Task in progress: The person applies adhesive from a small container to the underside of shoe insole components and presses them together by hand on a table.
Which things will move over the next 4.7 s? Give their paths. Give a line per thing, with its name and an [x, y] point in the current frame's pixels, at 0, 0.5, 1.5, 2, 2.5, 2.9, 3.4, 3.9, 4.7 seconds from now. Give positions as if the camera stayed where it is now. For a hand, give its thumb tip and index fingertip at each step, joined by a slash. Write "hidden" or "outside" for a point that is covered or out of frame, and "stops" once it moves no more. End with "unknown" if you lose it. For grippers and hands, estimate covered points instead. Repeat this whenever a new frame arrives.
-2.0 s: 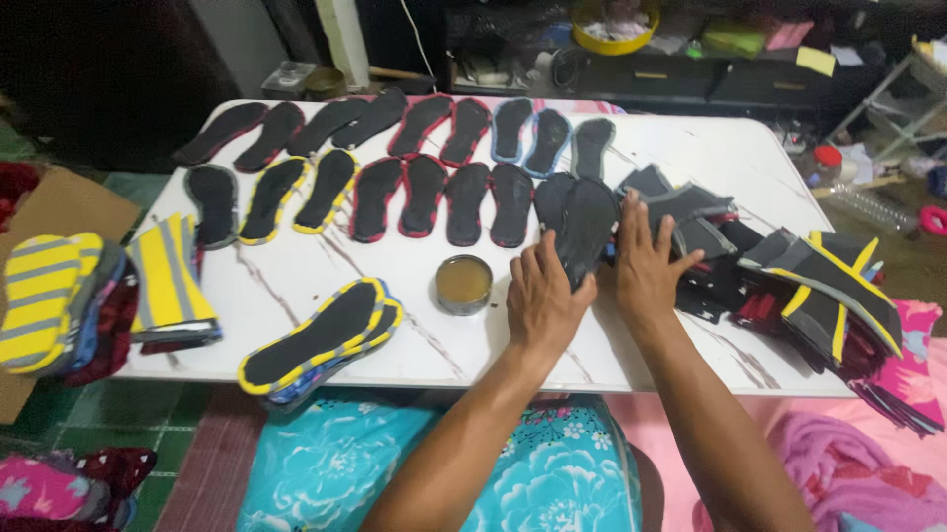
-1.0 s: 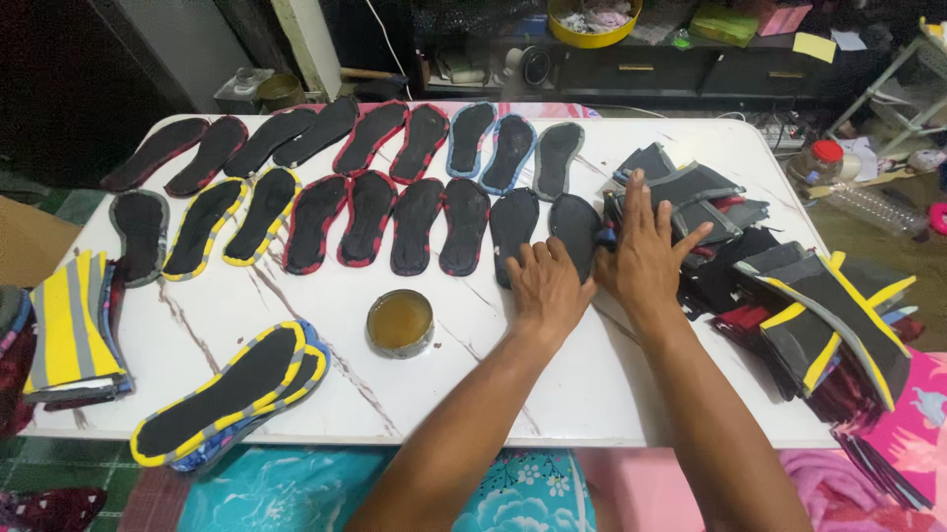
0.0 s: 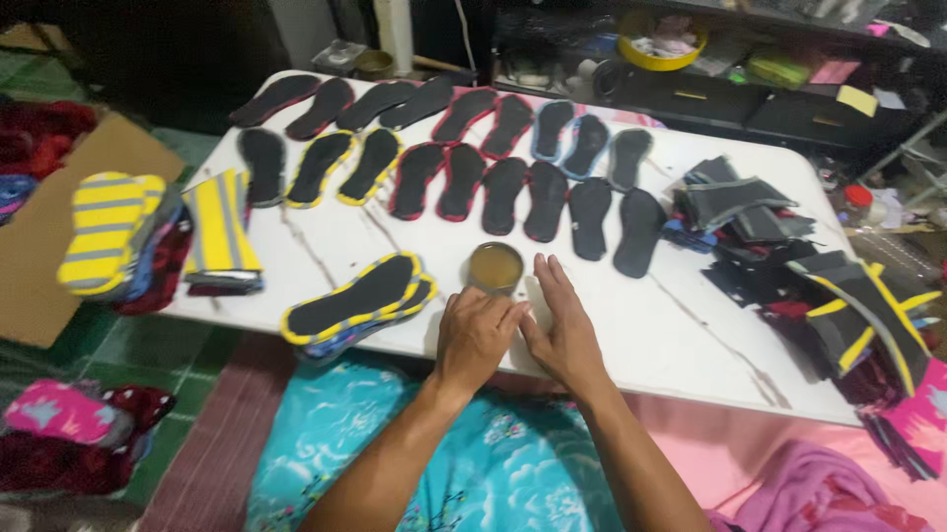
small round tin of adhesive: [494, 269] [493, 278] [480, 285] [480, 285] [483, 279] [468, 260] stops
stack of yellow-edged black insoles: [357, 303] [354, 310] [373, 301] [390, 315] [381, 313] [382, 312] [375, 307] [490, 329] [528, 331]
left hand: [525, 311]/[516, 316] [407, 327]/[388, 286] [376, 346]/[366, 249] [379, 352]/[405, 267] [352, 364]/[362, 285] [343, 353]/[350, 298] [348, 350]/[335, 305] [451, 363]/[448, 315] [523, 360]/[518, 323]
right hand: [524, 314]/[543, 258] [486, 309]/[503, 263] [473, 313]/[520, 247] [470, 316]/[518, 246] [473, 308]/[524, 237] [459, 291]/[507, 217] [484, 300]/[515, 226] [565, 296]/[554, 209] [553, 342]/[560, 305]

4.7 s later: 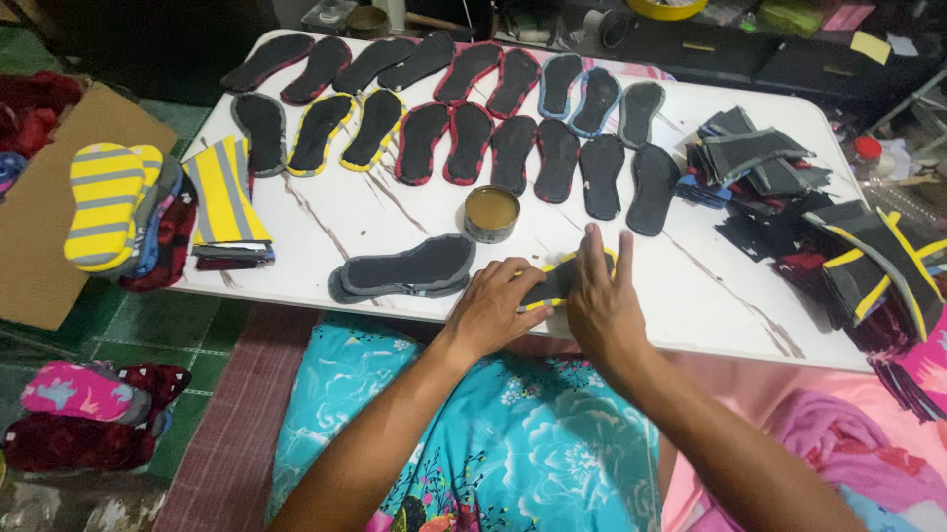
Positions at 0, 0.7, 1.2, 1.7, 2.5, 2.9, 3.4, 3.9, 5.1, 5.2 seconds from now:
right hand: [576, 298]/[583, 262] [597, 324]/[573, 301] [557, 339]/[563, 275] [622, 317]/[623, 279] [569, 347]/[573, 300] [553, 327]/[556, 285] [593, 320]/[581, 301] [589, 324]/[578, 303] [602, 325]/[590, 297] [607, 316]/[603, 290]

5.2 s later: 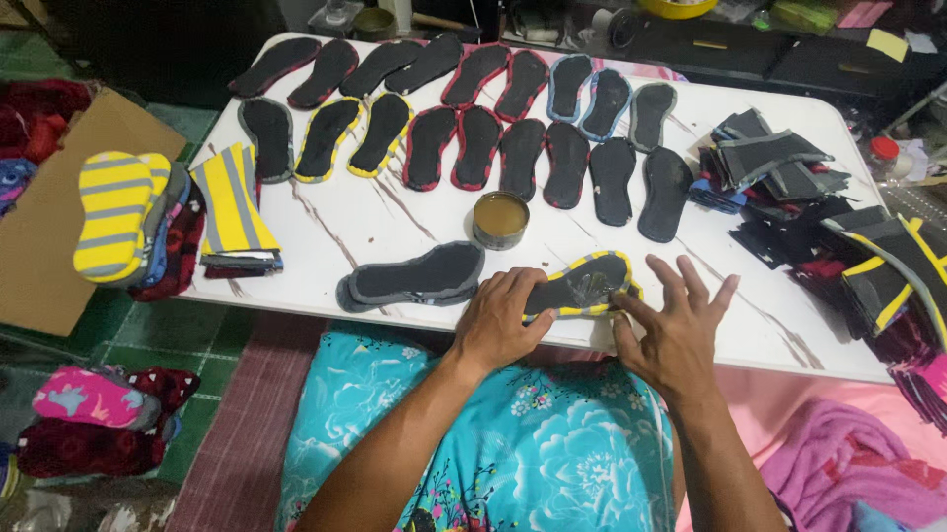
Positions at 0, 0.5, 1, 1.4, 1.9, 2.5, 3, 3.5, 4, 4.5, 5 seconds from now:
stack of yellow-edged black insoles: [579, 288] [576, 287] [572, 287] [562, 293] [557, 293] [574, 294] stops
right hand: [619, 326]/[615, 299] [633, 307]/[667, 258] [635, 313]/[667, 262] [580, 258]/[590, 217] [487, 239]/[509, 208] [555, 145]/[557, 119] [593, 46]/outside [593, 177]/[541, 141] [823, 87]/outside [673, 263]/[667, 203] [591, 319]/[606, 280]

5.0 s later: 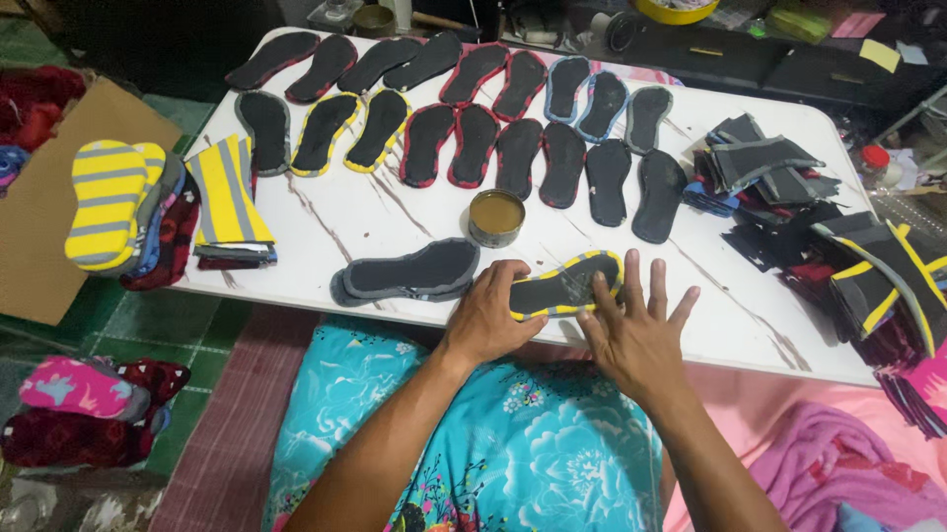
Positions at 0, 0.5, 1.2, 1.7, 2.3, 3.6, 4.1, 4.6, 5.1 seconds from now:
right hand: [582, 318]/[598, 279] [562, 257]/[538, 243] [601, 297]/[605, 269] [648, 279]/[621, 273] [586, 295]/[623, 262] [586, 304]/[600, 267] [592, 297]/[589, 270] [553, 309]/[555, 279] [556, 303]/[561, 275]

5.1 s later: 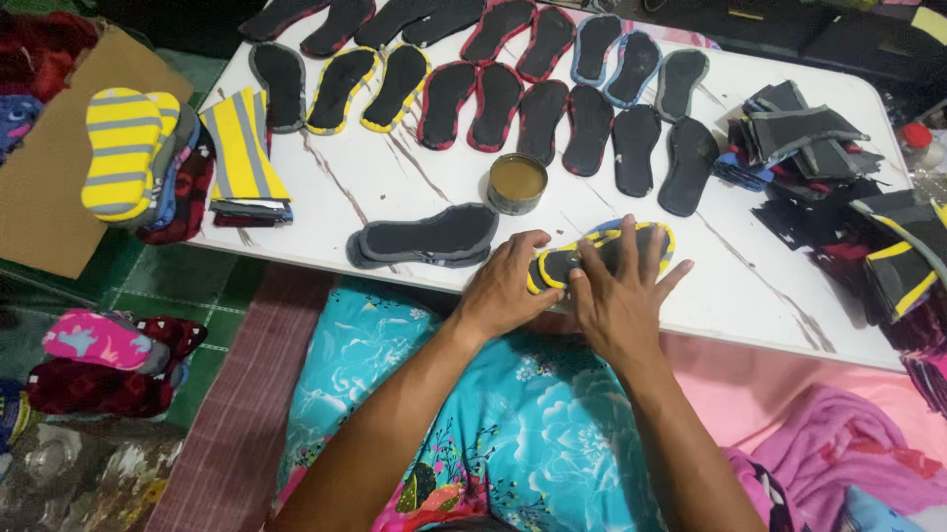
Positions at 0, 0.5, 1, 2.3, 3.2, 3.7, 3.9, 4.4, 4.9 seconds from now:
stack of yellow-edged black insoles: [596, 257] [592, 255] [589, 256] [590, 256] [589, 258] [565, 258] [562, 259] [567, 256] [572, 258]
left hand: [559, 294]/[543, 236] [550, 289]/[535, 223] [554, 292]/[535, 221] [554, 290]/[533, 223] [556, 290]/[544, 233] [523, 286]/[515, 230] stops
right hand: [576, 275]/[582, 246] [553, 277]/[544, 247] [586, 278]/[570, 261] [550, 285]/[539, 249] [674, 289]/[673, 240] [617, 265]/[617, 227] [618, 267]/[622, 231] [626, 247]/[606, 224] [634, 281]/[621, 251]

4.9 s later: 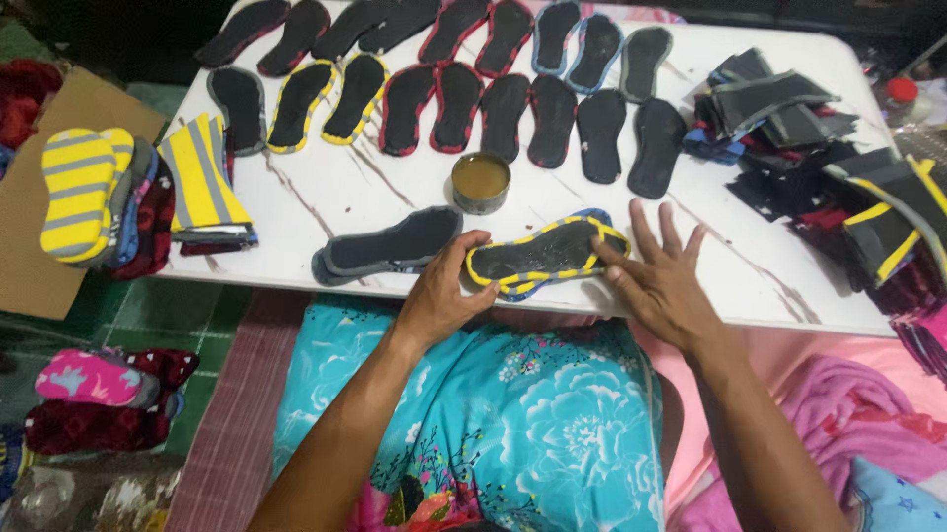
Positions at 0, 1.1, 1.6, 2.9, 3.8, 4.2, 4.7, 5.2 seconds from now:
left hand: [497, 288]/[485, 235] [503, 289]/[488, 239] [521, 283]/[502, 231] [524, 294]/[506, 240] [524, 300]/[509, 240] [520, 302]/[509, 239] stops
right hand: [609, 273]/[594, 243] [607, 279]/[595, 245] [598, 275]/[608, 233] [599, 270]/[612, 229] [565, 287]/[574, 249] [543, 313]/[540, 281] [528, 318]/[525, 282] [514, 322]/[511, 288]

